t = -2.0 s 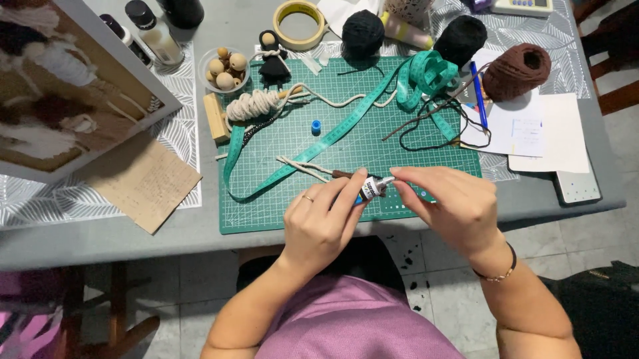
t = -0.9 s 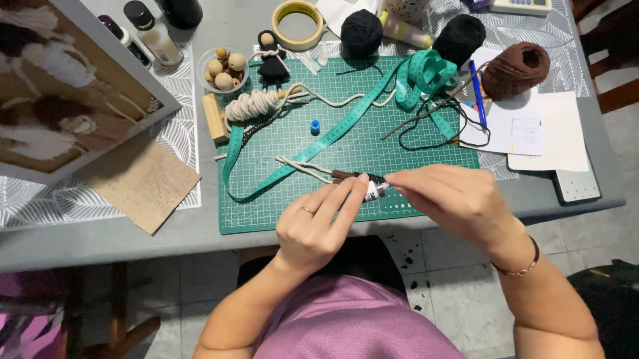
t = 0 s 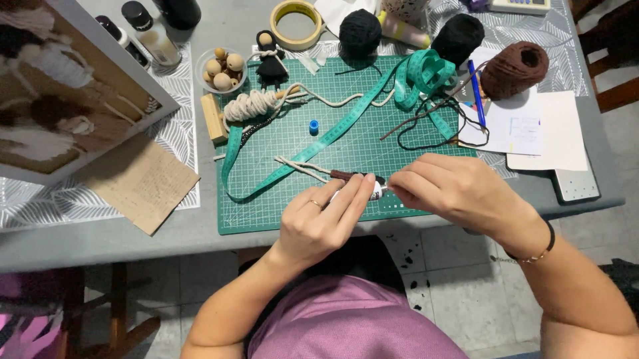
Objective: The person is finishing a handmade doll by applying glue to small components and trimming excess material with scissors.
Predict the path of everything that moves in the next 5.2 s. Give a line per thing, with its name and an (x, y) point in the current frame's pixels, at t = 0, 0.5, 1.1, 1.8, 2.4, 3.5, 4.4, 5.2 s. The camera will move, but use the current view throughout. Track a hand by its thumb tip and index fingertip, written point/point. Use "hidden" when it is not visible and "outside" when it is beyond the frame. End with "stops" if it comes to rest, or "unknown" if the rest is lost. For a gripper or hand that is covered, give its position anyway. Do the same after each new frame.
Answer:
blue and white glue tube: (363, 192) (365, 195) (363, 195) (358, 198) (359, 194) (369, 199) (408, 207) (404, 204)
left hand: (356, 184)/(372, 180) (359, 188)/(373, 184) (361, 189)/(374, 184) (363, 195)/(375, 189) (363, 189)/(376, 185) (382, 207)/(394, 181) (385, 182)/(393, 179) (377, 184)/(386, 182)
right hand: (397, 176)/(400, 179) (399, 179)/(394, 181) (401, 188)/(397, 191) (394, 183)/(398, 189) (400, 189)/(396, 187) (366, 211)/(377, 183) (394, 211)/(401, 182) (392, 213)/(396, 185)

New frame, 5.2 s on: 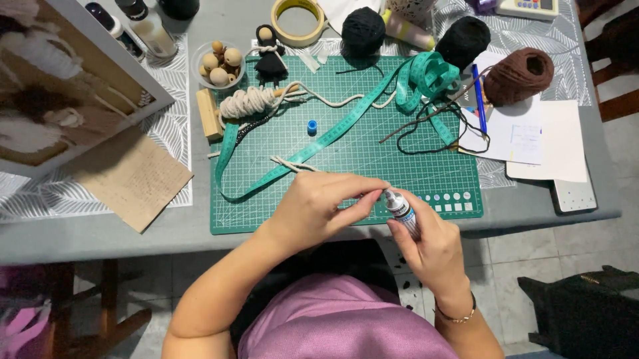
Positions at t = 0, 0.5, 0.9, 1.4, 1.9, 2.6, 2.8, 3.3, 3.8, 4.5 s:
left hand: (377, 192)/(387, 191) (370, 187)/(375, 184) (371, 186)/(378, 185) (368, 189)/(376, 188) (370, 197)/(378, 196) (375, 197)/(379, 197) (377, 200)/(384, 199) (379, 203)/(383, 196) (380, 204)/(387, 202) (382, 209)/(389, 203)
right hand: (390, 220)/(396, 193) (389, 214)/(396, 189) (393, 212)/(401, 184) (392, 221)/(396, 194) (395, 230)/(396, 202) (394, 230)/(397, 202) (397, 228)/(400, 202) (394, 225)/(400, 191) (400, 225)/(406, 196) (404, 223)/(411, 196)

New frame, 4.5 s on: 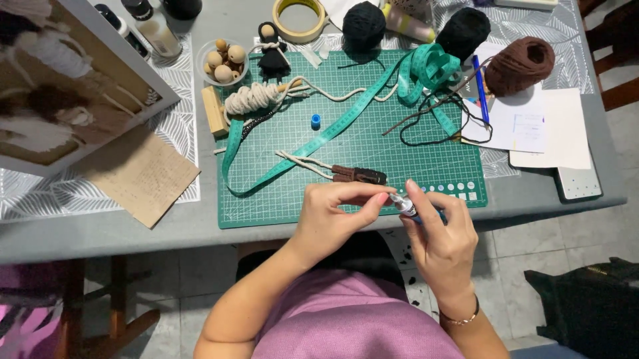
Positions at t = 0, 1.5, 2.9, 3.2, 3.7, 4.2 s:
blue and white glue tube: (410, 209) (427, 204) (409, 203) (410, 202) (413, 203) (403, 199)
right hand: (407, 212)/(412, 185) (410, 205)/(405, 182) (402, 210)/(401, 178) (402, 206)/(403, 177) (405, 208)/(406, 181) (399, 209)/(407, 181)

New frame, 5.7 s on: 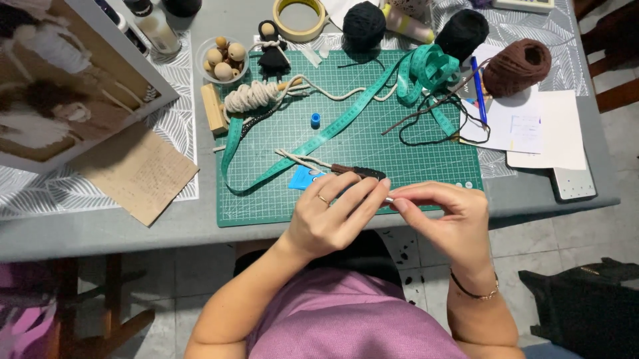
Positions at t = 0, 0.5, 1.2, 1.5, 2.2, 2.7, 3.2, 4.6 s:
blue and white glue tube: (329, 186) (323, 183) (324, 192) (333, 194) (355, 194) (359, 185) (362, 188) (365, 191)
left hand: (385, 188)/(386, 184) (373, 181)/(375, 180) (370, 182)/(370, 175) (370, 184)/(369, 176) (373, 196)/(372, 183) (368, 192)/(369, 176) (371, 192)/(372, 177) (378, 191)/(380, 177)
right hand: (395, 200)/(395, 200) (389, 191)/(389, 193) (385, 177)/(387, 186) (383, 173)/(386, 182) (385, 177)/(390, 185) (399, 179)/(397, 180) (380, 184)/(387, 169) (386, 168)/(403, 192)

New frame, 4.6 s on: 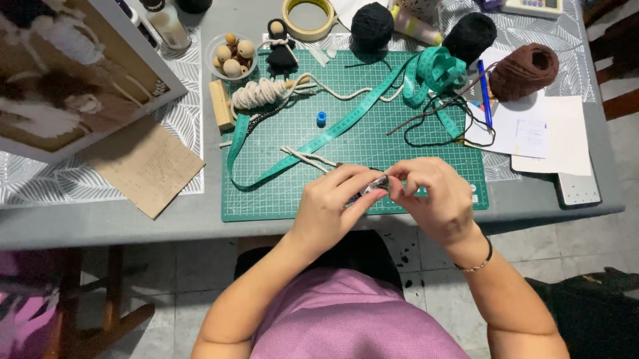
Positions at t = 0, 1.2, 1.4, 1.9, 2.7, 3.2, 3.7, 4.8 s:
blue and white glue tube: (367, 189) (368, 194) (366, 192) (362, 183) (359, 181) (339, 184) (329, 181) (361, 192)
left hand: (380, 191)/(382, 176) (383, 194)/(387, 184) (382, 192)/(385, 181) (375, 189)/(377, 174) (372, 179)/(375, 167) (369, 177)/(373, 169) (370, 183)/(374, 176) (377, 199)/(380, 178)
right hand: (389, 167)/(405, 191) (397, 186)/(392, 186) (395, 183)/(388, 186) (384, 176)/(382, 177) (378, 164)/(379, 165) (376, 169)/(380, 168) (393, 166)/(395, 165) (403, 184)/(393, 186)

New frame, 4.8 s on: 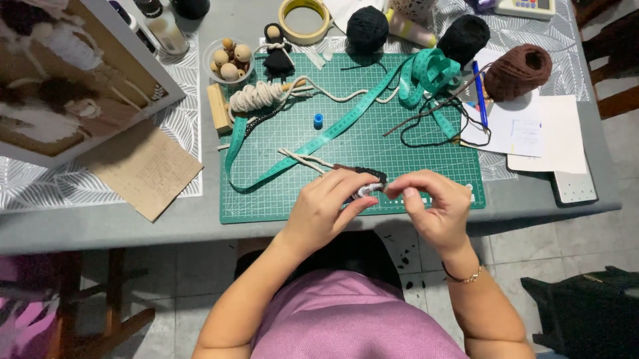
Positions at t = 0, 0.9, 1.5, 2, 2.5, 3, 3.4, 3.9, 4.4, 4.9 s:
blue and white glue tube: (359, 191) (360, 195) (364, 199) (366, 195) (369, 192) (333, 178) (338, 175) (362, 192) (360, 177) (402, 145)
left hand: (375, 199)/(377, 177) (377, 200)/(383, 187) (377, 202)/(384, 189) (373, 196)/(381, 185) (380, 193)/(382, 180) (377, 186)/(382, 184) (377, 188)/(381, 184) (384, 195)/(382, 184) (378, 184)/(374, 167) (410, 126)/(403, 103)
right hand: (401, 183)/(391, 185) (393, 184)/(406, 178) (383, 194)/(382, 198) (391, 184)/(387, 189) (394, 175)/(392, 180) (389, 191)/(391, 192) (408, 181)/(405, 185) (419, 182)/(409, 197) (443, 190)/(441, 207) (395, 175)/(408, 139)

